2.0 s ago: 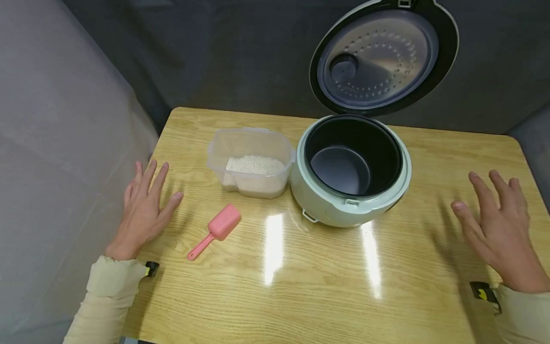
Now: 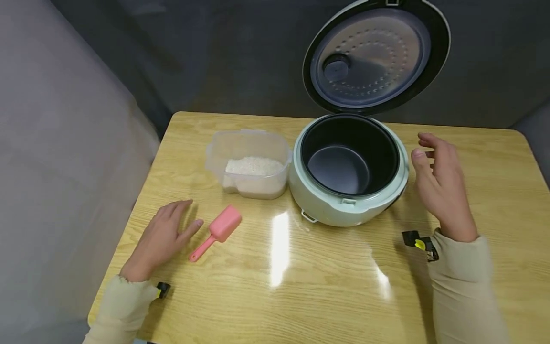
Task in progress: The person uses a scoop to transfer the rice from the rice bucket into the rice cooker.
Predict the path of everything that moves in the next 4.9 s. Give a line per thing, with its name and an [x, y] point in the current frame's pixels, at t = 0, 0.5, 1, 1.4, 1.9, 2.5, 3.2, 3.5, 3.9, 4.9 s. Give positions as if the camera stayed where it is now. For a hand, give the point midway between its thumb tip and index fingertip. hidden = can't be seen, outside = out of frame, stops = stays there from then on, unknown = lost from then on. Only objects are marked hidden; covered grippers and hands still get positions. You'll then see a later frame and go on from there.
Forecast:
pink plastic scoop: [220, 228] [220, 228] [220, 228] [220, 228] [220, 229] [220, 226] [212, 220] [214, 217] [210, 217] [182, 195]
left hand: [207, 211] [210, 221] [216, 232] [218, 236] [220, 240] [221, 237] [212, 233] [215, 231] [214, 228] [177, 206]
right hand: [422, 143] [410, 152] [411, 162] [413, 169] stops

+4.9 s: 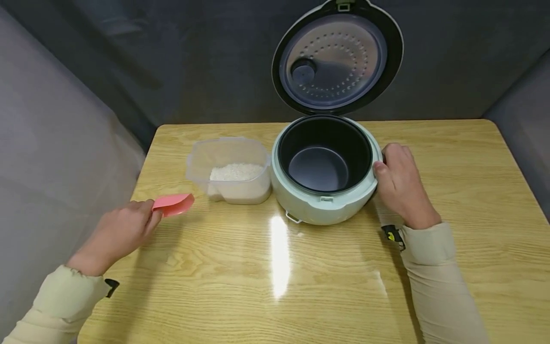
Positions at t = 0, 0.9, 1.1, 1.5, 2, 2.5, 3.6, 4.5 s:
pink plastic scoop: [166, 205] [133, 172] [140, 168] [159, 165] [166, 165] [176, 162] [198, 157] [217, 164]
left hand: [162, 217] [128, 188] [133, 184] [154, 183] [161, 180] [172, 177] [192, 169] [209, 167]

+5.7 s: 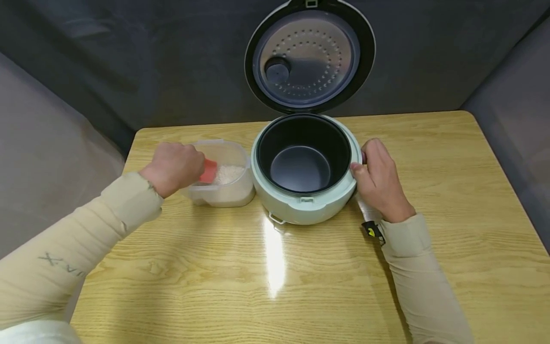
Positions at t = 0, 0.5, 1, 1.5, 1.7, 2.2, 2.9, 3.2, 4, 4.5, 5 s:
pink plastic scoop: [205, 171] [203, 174] hidden hidden hidden hidden hidden hidden hidden [213, 170] [219, 170]
left hand: [199, 172] [200, 174] [211, 176] [210, 176] [211, 175] [212, 175] [212, 175] [212, 175] [214, 175] [215, 176] [220, 174]

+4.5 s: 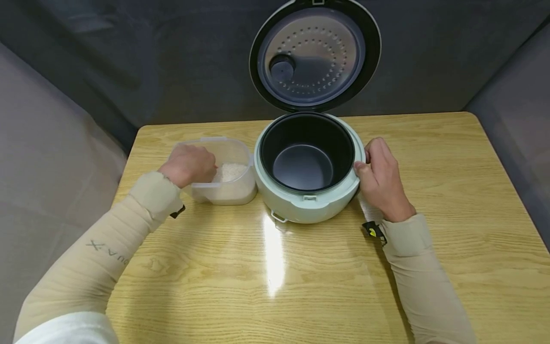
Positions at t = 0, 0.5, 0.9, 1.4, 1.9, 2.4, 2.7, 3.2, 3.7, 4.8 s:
pink plastic scoop: [216, 168] [221, 168] [222, 169] [223, 169] [225, 170] [226, 170] [227, 169] [226, 166] [223, 162] [216, 156]
left hand: [217, 173] [222, 172] [222, 172] [222, 171] [224, 171] [225, 169] [224, 168] [222, 164] [219, 161] [211, 157]

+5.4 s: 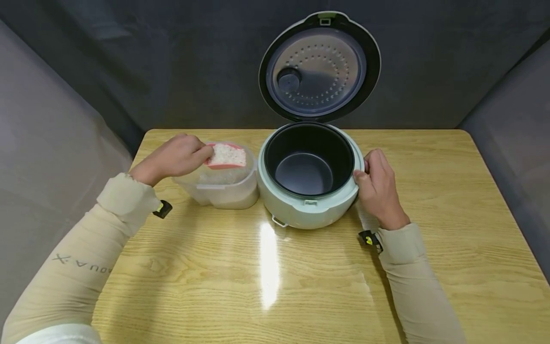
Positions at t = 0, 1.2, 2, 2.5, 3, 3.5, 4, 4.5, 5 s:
pink plastic scoop: [220, 156] [243, 145] [271, 144] [281, 147] [284, 146] [291, 142] [287, 138] [282, 140] [274, 141]
left hand: [216, 157] [236, 146] [263, 144] [273, 146] [275, 144] [282, 141] [278, 138] [273, 140] [263, 143]

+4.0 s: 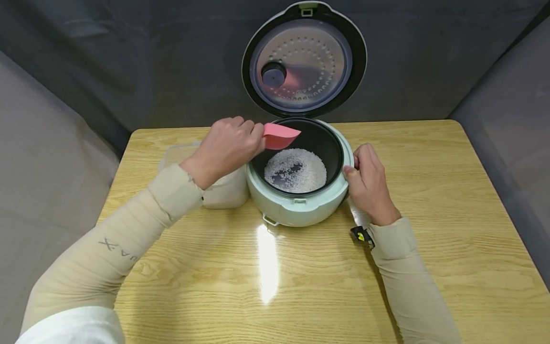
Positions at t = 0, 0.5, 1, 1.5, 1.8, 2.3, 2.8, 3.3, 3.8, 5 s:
pink plastic scoop: [274, 136] [269, 137] [260, 139] [232, 138] [211, 145] [200, 161] [202, 172] [206, 177] hidden hidden
left hand: [265, 136] [259, 138] [249, 141] [219, 142] [199, 148] [192, 162] [196, 173] [203, 177] [199, 177] [210, 179]

